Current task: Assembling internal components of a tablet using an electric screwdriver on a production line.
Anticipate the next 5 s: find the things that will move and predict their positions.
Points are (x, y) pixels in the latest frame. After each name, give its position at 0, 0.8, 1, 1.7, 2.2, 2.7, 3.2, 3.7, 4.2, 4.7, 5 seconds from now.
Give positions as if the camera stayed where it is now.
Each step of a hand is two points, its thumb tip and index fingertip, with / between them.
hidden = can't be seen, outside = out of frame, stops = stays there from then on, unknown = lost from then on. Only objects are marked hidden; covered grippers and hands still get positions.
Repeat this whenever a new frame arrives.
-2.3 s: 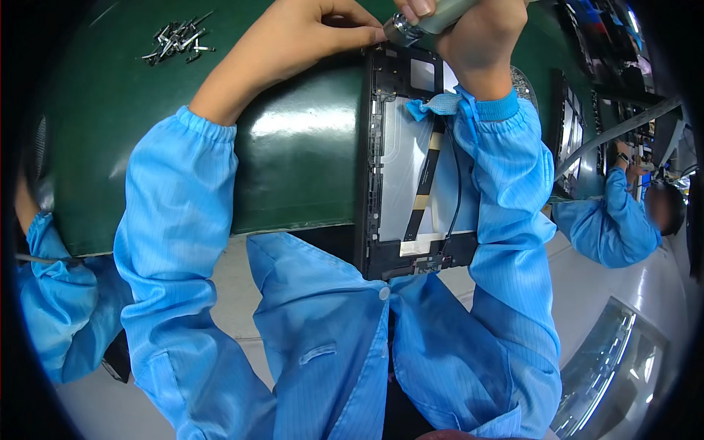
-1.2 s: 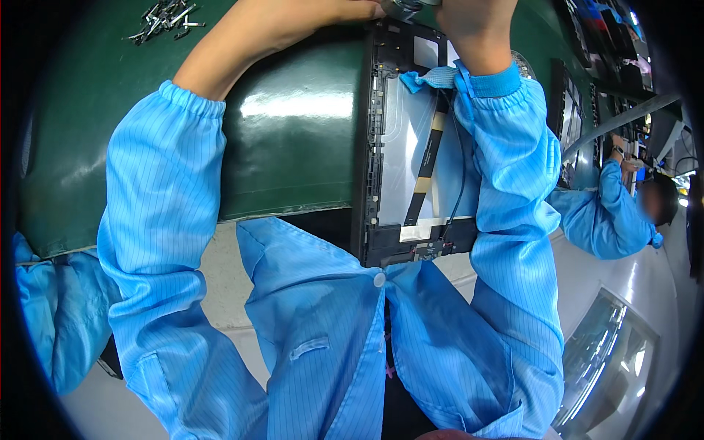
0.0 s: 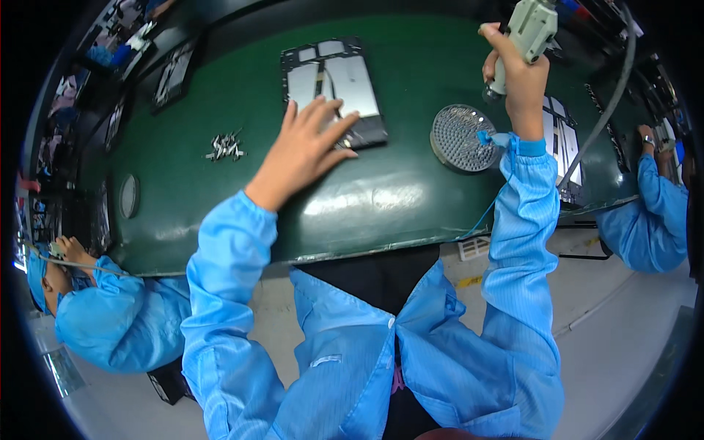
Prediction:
pale green electric screwdriver: (524, 38) (476, 33) (470, 33) (510, 58) (505, 54) (535, 49) (534, 58) (531, 51) (508, 92) stops
open black and silver tablet chassis: (332, 93) (289, 24) (266, 40) stops
open black and silver tablet chassis: hidden (585, 56) (585, 56) (527, 31) outside (364, 205) (392, 208) stops
small thin metal bracket: hidden hidden hidden hidden hidden hidden hidden hidden (263, 102) (320, 89) (329, 88)
left hand: (348, 152)/(357, 114) (308, 46)/(308, 27) (381, 42)/(377, 30) (496, 22)/(488, 18) outside (329, 239)/(296, 203) (291, 200)/(283, 190) (244, 161)/(237, 158) (254, 107)/(257, 92) (313, 94)/(315, 85) (318, 100)/(320, 92)
right hand: (487, 29)/(483, 32) (461, 46)/(465, 42) (455, 47)/(459, 45) (506, 76)/(537, 59) (498, 67)/(524, 56) (504, 40)/(505, 48) (502, 46)/(504, 47) (492, 48)/(492, 46) (478, 73)/(467, 67) (484, 65)/(473, 63) (481, 69)/(470, 68)

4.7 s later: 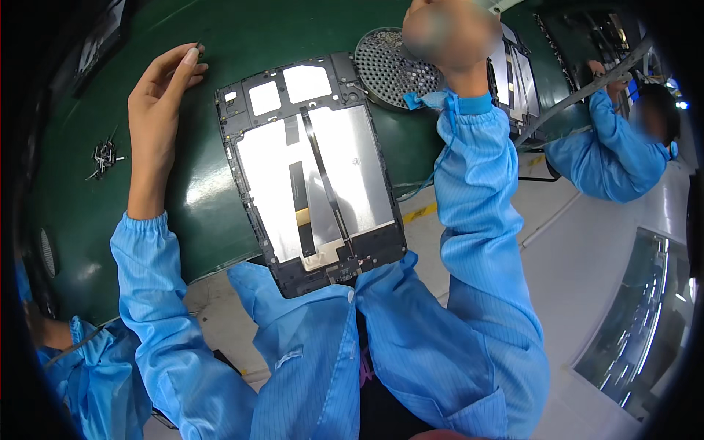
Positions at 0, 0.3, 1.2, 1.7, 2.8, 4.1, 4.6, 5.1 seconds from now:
pale green electric screwdriver: (468, 16) (462, 18) outside (215, 41) (204, 82) (214, 88) (217, 78) (214, 69)
small thin metal bracket: (200, 47) (211, 42) (237, 74) (244, 83) hidden hidden hidden hidden
left hand: (190, 56)/(194, 44) (197, 61)/(202, 51) (214, 84)/(220, 83) (225, 90)/(230, 84) (219, 90)/(222, 86) (218, 90)/(221, 84) stops
right hand: outside outside outside outside/(158, 7) (149, 16)/(162, 36) (153, 15)/(159, 41) (155, 17)/(158, 35) (155, 17)/(163, 31)

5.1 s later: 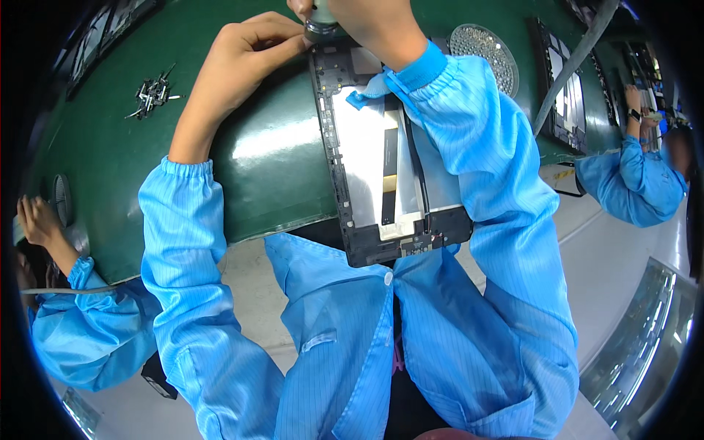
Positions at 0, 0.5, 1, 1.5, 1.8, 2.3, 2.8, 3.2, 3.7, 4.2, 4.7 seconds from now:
pale green electric screwdriver: (324, 15) outside outside outside (336, 7) (332, 28) (333, 24) (334, 21) (335, 18) outside (312, 42)
left hand: (299, 47)/(301, 39) (307, 61)/(309, 56) (312, 56)/(314, 52) (308, 56)/(311, 51) (311, 48)/(313, 44) (314, 49)/(312, 46) (314, 47)/(314, 44) (316, 45)/(316, 42) (309, 50)/(308, 47) (312, 49)/(311, 41) (312, 48)/(307, 48)

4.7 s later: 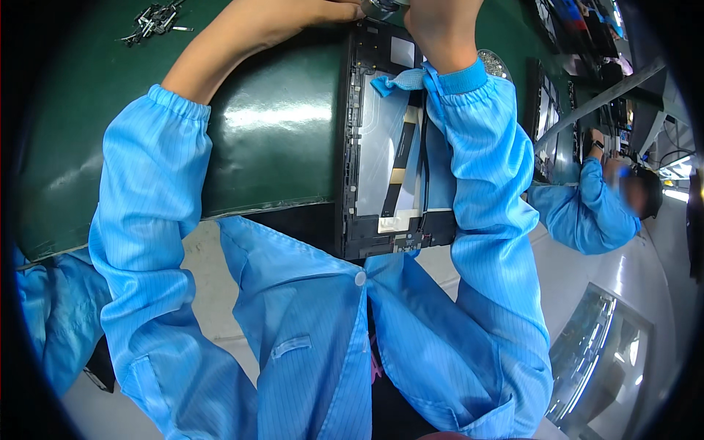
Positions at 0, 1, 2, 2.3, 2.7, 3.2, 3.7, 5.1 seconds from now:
pale green electric screwdriver: (385, 5) outside (585, 58) (577, 51) (568, 62) (595, 65) (575, 48) (568, 85)
open black and silver tablet chassis: (404, 143) (406, 138) hidden outside stops
open black and silver tablet chassis: hidden hidden (610, 45) (610, 45) (566, 22) (601, 16) (452, 140) (405, 138)
left hand: (357, 15)/(348, 14) (389, 241)/(420, 217) outside outside outside outside (358, 154)/(333, 107) outside
right hand: outside outside (569, 33)/(569, 38) (566, 42)/(582, 47) (556, 47)/(577, 53) (594, 42)/(594, 42) (564, 29)/(560, 9) (559, 53)/(546, 44)

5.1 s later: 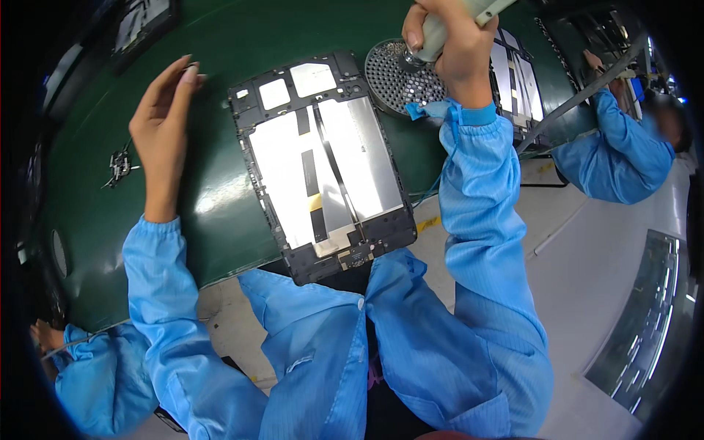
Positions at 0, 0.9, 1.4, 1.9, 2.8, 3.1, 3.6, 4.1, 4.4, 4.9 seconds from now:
pale green electric screwdriver: (462, 18) (446, 43) (443, 47) (440, 44) (215, 64) (210, 77) (216, 85) (217, 90) (216, 93) (229, 71)
small thin metal bracket: (195, 64) (192, 58) (196, 62) (193, 62) (250, 79) (250, 81) hidden hidden hidden hidden
left hand: (188, 74)/(185, 57) (182, 81)/(182, 63) (183, 83)/(184, 65) (187, 78)/(186, 61) (232, 86)/(235, 79) (234, 89)/(233, 85) (229, 90)/(233, 88) (229, 89)/(231, 88) (231, 89)/(232, 89) (229, 89)/(231, 84)
right hand: outside outside outside outside outside (166, 7)/(169, 25) (172, 6)/(175, 28) (169, 10)/(172, 32) (166, 17)/(172, 38) outside

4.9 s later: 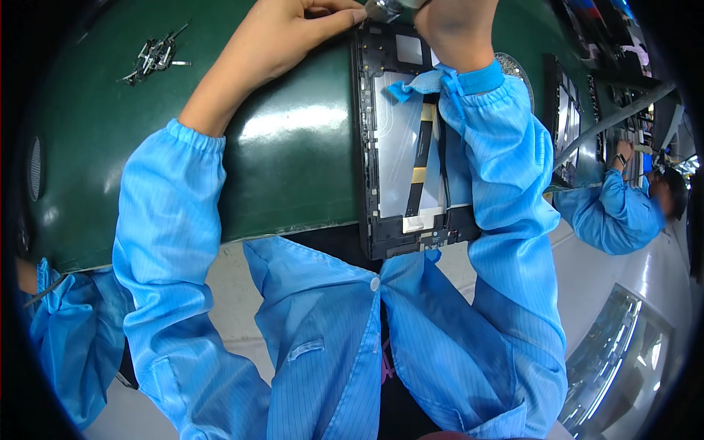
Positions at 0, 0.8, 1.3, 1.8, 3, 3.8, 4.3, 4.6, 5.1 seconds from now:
pale green electric screwdriver: (391, 7) outside outside outside (406, 6) (388, 1) (377, 17) (377, 17) outside
open black and silver tablet chassis: (419, 143) (419, 143) (419, 143) (419, 143) (419, 143) (419, 143) (419, 143) (419, 143) (409, 131)
left hand: (348, 23)/(344, 19) (348, 28)/(348, 23) (354, 24)/(353, 19) (352, 24)/(349, 18) (359, 24)/(355, 23) (350, 23)/(348, 16) (355, 25)/(351, 24) (342, 25)/(338, 22) (425, 253)/(449, 219)

